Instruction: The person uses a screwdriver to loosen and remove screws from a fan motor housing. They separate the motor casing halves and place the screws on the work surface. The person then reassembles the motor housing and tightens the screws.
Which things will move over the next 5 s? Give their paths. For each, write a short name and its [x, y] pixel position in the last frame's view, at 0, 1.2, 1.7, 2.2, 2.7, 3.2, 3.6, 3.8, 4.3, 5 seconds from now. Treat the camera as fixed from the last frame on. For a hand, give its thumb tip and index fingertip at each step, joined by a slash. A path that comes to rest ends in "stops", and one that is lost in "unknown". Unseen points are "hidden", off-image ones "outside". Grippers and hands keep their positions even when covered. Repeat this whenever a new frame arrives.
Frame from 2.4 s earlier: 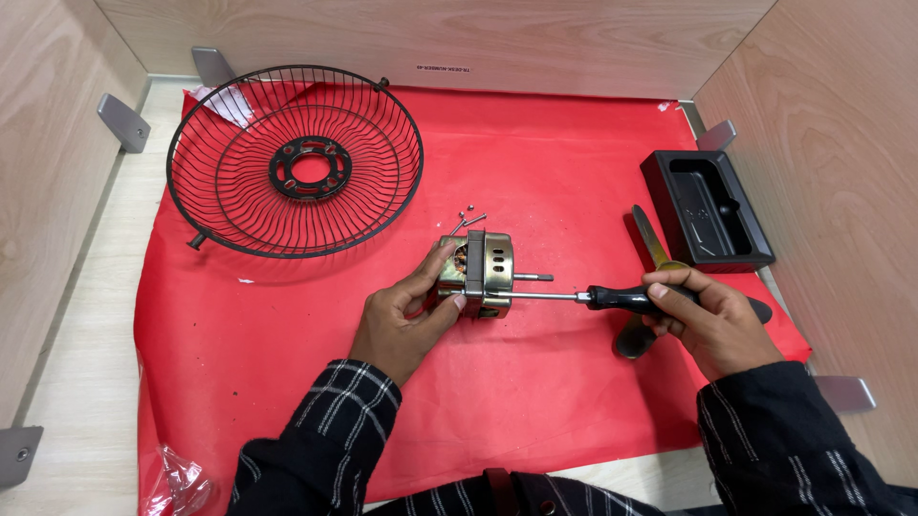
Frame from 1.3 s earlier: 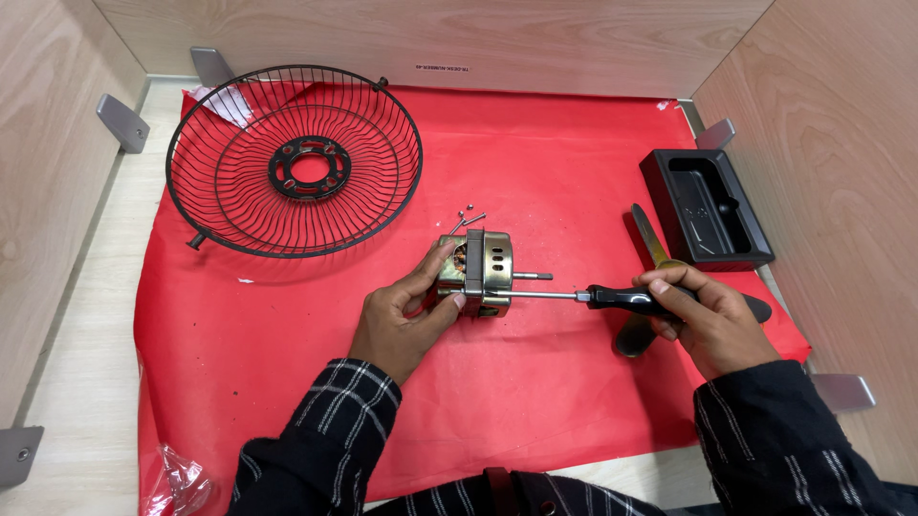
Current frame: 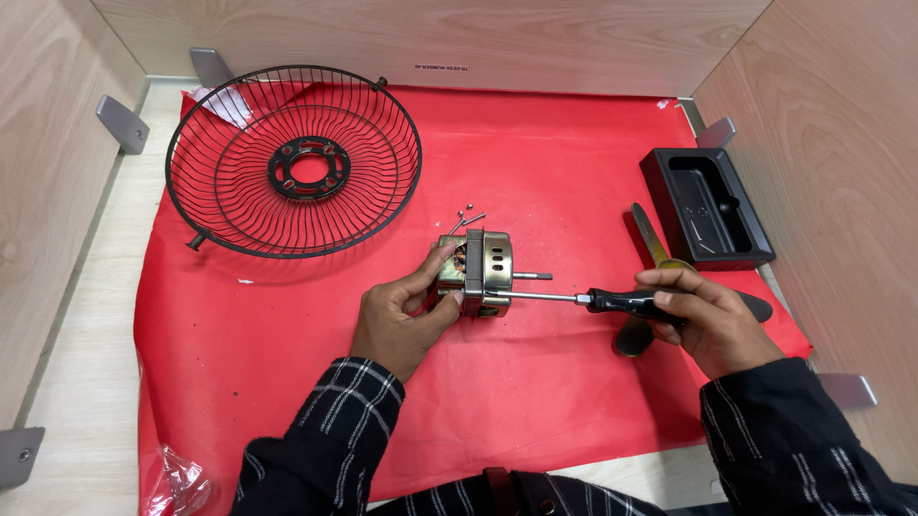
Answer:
right hand: [663, 297]/[641, 282] [666, 295]/[663, 274] [669, 283]/[642, 289] [660, 297]/[644, 286] [659, 285]/[637, 294] [656, 309]/[645, 286] stops

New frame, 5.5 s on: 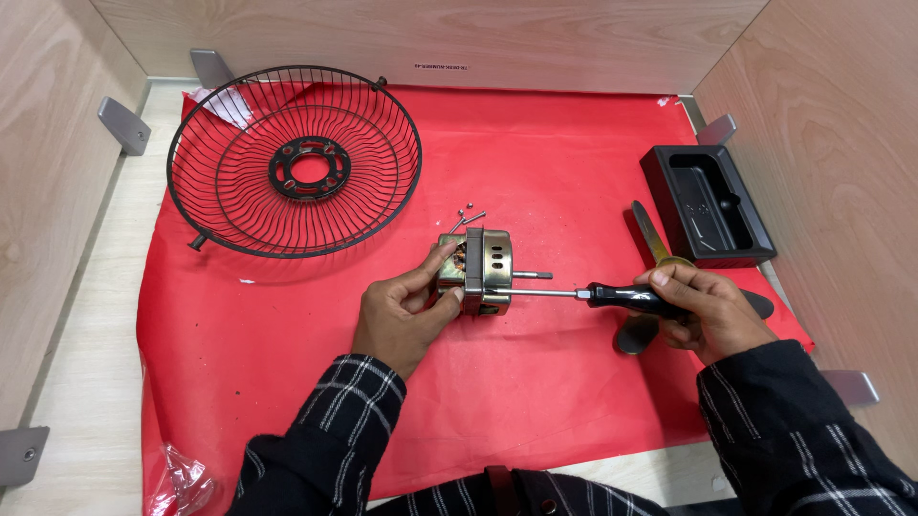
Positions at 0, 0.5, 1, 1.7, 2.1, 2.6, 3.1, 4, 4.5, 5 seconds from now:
black-handled screwdriver: [602, 295] [626, 288] [580, 251] [565, 246] stops
left hand: [458, 294]/[453, 240] [458, 294]/[453, 238] [452, 299]/[423, 248] [422, 263]/[430, 264] [436, 249]/[444, 274] [432, 261]/[443, 264] [435, 320]/[429, 267] [416, 280]/[428, 264] [431, 237]/[434, 224] [441, 223]/[440, 219]
right hand: [662, 274]/[643, 286] [693, 282]/[675, 283] [596, 283]/[619, 279] [549, 250]/[549, 237] [525, 253]/[510, 273] [521, 268]/[504, 259] [520, 286]/[505, 264] [541, 254]/[525, 259] [483, 229]/[479, 220] [468, 235]/[461, 225]

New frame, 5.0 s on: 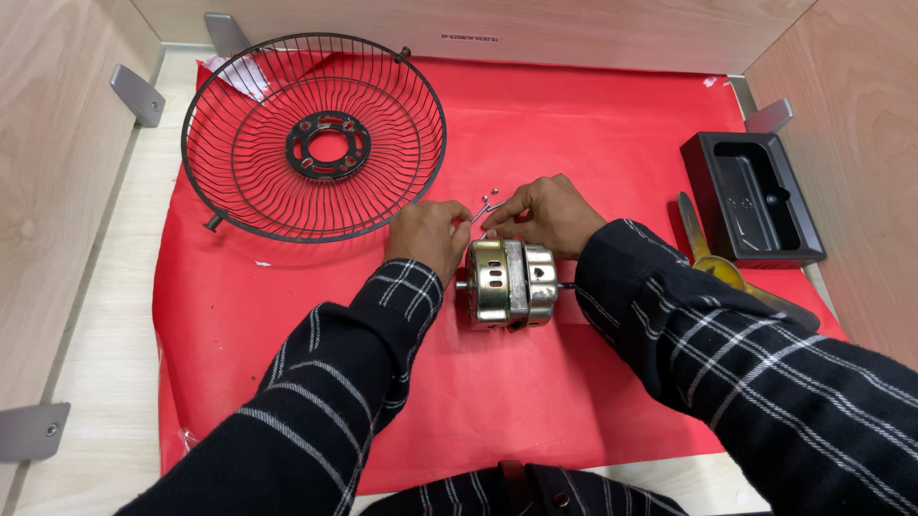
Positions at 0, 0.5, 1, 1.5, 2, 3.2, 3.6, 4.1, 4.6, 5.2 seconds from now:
long silver screw: [488, 232] [520, 221] [565, 299] [548, 321] [538, 322] [522, 324] stops
small silver nut: hidden [445, 238] [450, 280] [463, 306] [468, 309] [497, 324] stops
left hand: [468, 220]/[466, 215] [448, 240]/[447, 239] [448, 283]/[451, 273] [462, 312]/[461, 297] [468, 319]/[466, 302] [491, 332]/[495, 314] [492, 330]/[484, 323] [497, 329]/[489, 320] [496, 330]/[489, 321] [495, 327]/[488, 313]
right hand: [496, 234]/[489, 223] [537, 220]/[534, 224] [587, 297]/[577, 292] [565, 322]/[559, 316] [557, 323]/[555, 324] [538, 328]/[535, 322] stops

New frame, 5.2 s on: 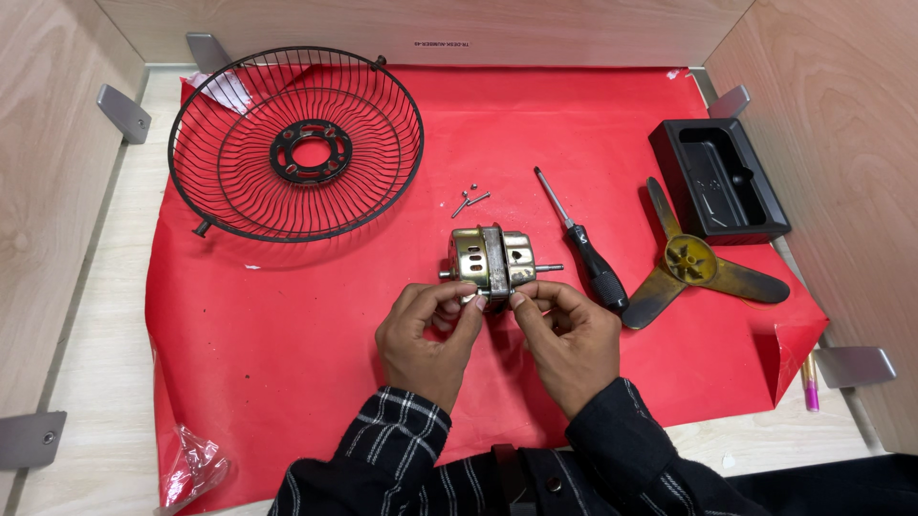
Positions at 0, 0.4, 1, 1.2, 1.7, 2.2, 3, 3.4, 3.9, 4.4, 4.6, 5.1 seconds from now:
black-handled screwdriver: [577, 234] [577, 234] [577, 234] [577, 234] [577, 234] [577, 234] [618, 257] [627, 289] [620, 289] stops
left hand: [478, 302]/[471, 289] [477, 302]/[470, 294] [478, 302]/[464, 294] [482, 305]/[465, 293] [481, 306]/[465, 295] [481, 307]/[449, 271] [487, 315]/[470, 246] [483, 312]/[472, 251] [480, 306]/[472, 254] [479, 307]/[471, 254] [479, 308]/[471, 253] [474, 307]/[462, 252]
right hand: [519, 301]/[515, 295] [518, 300]/[517, 294] [517, 301]/[513, 293] [516, 300]/[514, 292] [517, 301]/[513, 291] [586, 269]/[603, 236] [636, 286]/[631, 249] [650, 308]/[641, 271] [644, 307]/[637, 271] [649, 310]/[631, 274] [652, 309]/[628, 275] [650, 293]/[633, 272]

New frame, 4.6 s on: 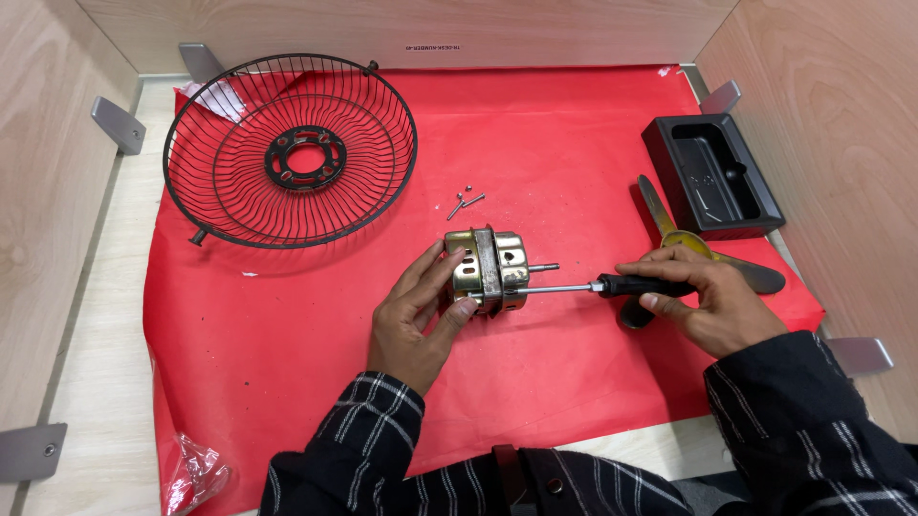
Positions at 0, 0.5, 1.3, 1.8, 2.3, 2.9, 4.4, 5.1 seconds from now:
left hand: [471, 306]/[461, 252] [466, 305]/[454, 251] [457, 295]/[446, 240] [455, 292]/[439, 240] [460, 298]/[442, 243] [461, 297]/[441, 242] [453, 286]/[436, 225] [457, 285]/[442, 218]
right hand: [644, 302]/[620, 270] [642, 286]/[625, 267] [648, 297]/[632, 275] [638, 307]/[623, 278] [647, 294]/[636, 261] [648, 298]/[639, 264] [662, 284]/[664, 253] [696, 252]/[676, 218]

